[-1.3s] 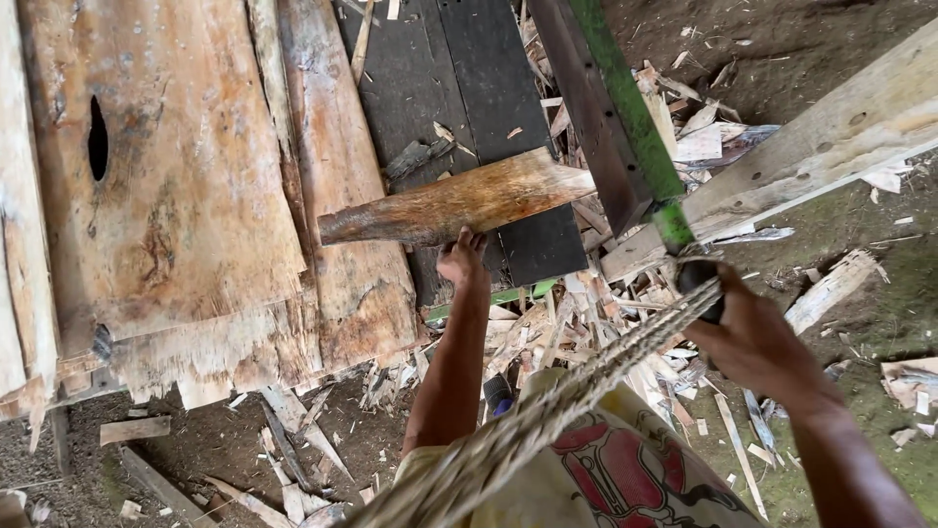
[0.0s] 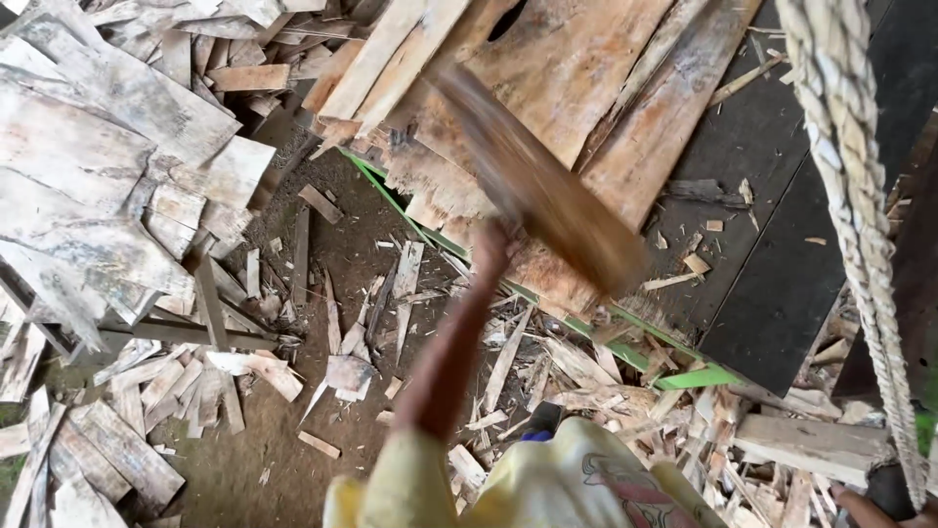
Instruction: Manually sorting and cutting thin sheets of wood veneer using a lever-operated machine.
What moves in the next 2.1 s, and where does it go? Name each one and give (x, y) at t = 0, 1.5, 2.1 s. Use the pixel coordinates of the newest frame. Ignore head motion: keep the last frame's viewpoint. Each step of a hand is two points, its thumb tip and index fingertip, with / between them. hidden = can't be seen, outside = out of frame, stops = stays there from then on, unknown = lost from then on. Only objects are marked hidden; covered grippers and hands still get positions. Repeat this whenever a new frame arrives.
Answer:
green cutter lever with blade: (906, 330) outside outside
left hand: (503, 214)/(498, 210) (535, 297)/(541, 295) (569, 321)/(560, 310)
right hand: (860, 468)/(893, 457) (855, 509)/(928, 509) outside

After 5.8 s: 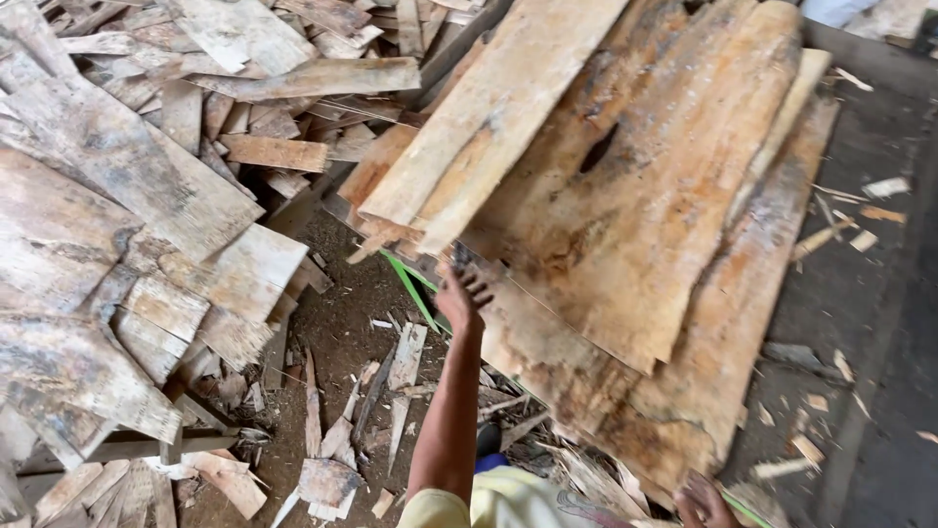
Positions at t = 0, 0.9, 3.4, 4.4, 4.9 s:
large veneer sheet with oval holes: (630, 183) (665, 198) (778, 350) (738, 368) (739, 373)
long pale veneer sheet with split end: (491, 110) (534, 86) (511, 114) stops
left hand: (443, 265)/(465, 269) (418, 215)/(404, 223) (562, 394)/(597, 383) (547, 414)/(528, 358) (513, 346)/(491, 335)
right hand: (681, 490)/(692, 470) (661, 379)/(702, 381) outside outside outside

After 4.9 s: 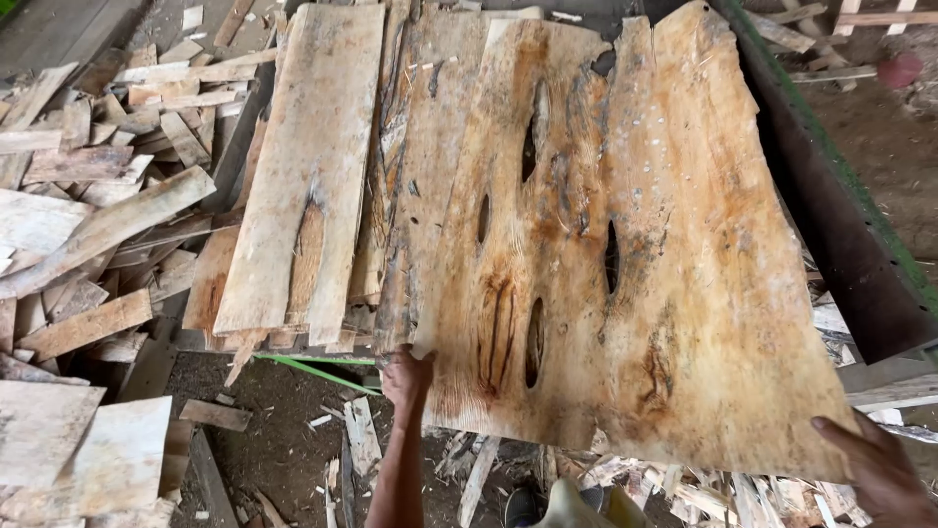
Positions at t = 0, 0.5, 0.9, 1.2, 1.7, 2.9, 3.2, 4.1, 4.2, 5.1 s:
green cutter lever with blade: (828, 191) (828, 191) (828, 191) (828, 191) (828, 191) (828, 191) (828, 191) (828, 191) (828, 191) outside
large veneer sheet with oval holes: (608, 257) (601, 296) (641, 372) (728, 465) (733, 440) (753, 408) (742, 376) (740, 304) (733, 295) (692, 260)
left hand: (435, 353)/(413, 356) (402, 428)/(399, 421) (431, 481)/(415, 462) outside outside outside outside/(624, 522) (638, 428)/(627, 417) (641, 419)/(625, 407) (608, 362)/(593, 357)
right hand: (816, 416)/(847, 415) outside outside outside outside outside outside outside outside outside

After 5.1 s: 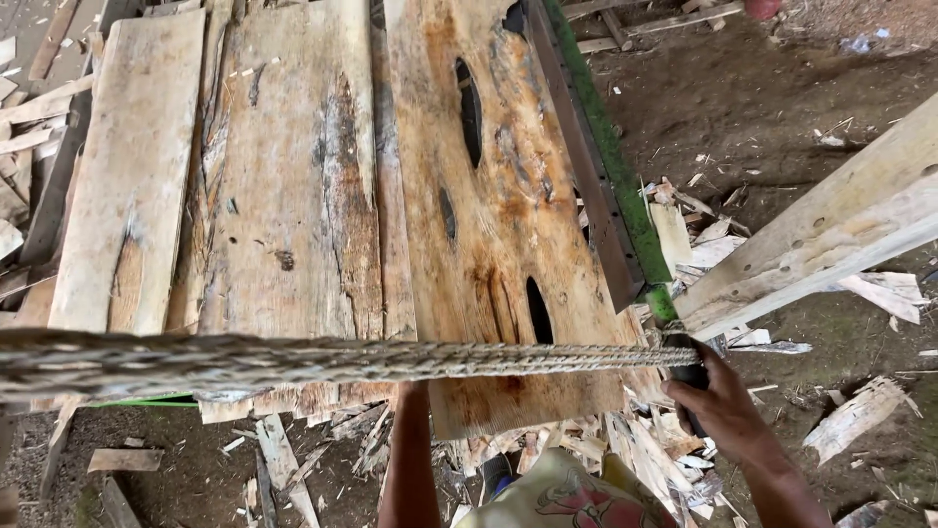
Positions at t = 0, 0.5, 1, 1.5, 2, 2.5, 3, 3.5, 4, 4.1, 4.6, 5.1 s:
green cutter lever with blade: (601, 154) (599, 158) (597, 185) (588, 176) (573, 155) (571, 171) (596, 177) (606, 186) (609, 175) (607, 170) (604, 166) (611, 170)
large veneer sheet with oval holes: (498, 213) (497, 182) (489, 182) (477, 176) (462, 177) (463, 175) (487, 185) (487, 185) (494, 179) (494, 175) (492, 159) (493, 123)
left hand: (431, 326)/(427, 323) (429, 303)/(421, 304) (430, 281)/(415, 278) (428, 282)/(418, 280) (421, 285)/(412, 282) (421, 283)/(408, 278) (550, 363)/(551, 356) (724, 451)/(732, 397) (548, 338)/(553, 307) (544, 338)/(554, 306) (557, 327)/(548, 283) (552, 278)/(545, 236)
right hand: (660, 379)/(671, 334) (656, 374)/(667, 336) (636, 385)/(649, 353) (628, 376)/(639, 349) (627, 347)/(639, 329) (618, 373)/(629, 353) (642, 388)/(658, 364) (702, 371)/(674, 350) (655, 381)/(669, 349) (652, 380)/(669, 350) (654, 374)/(671, 352) (660, 381)/(671, 359)

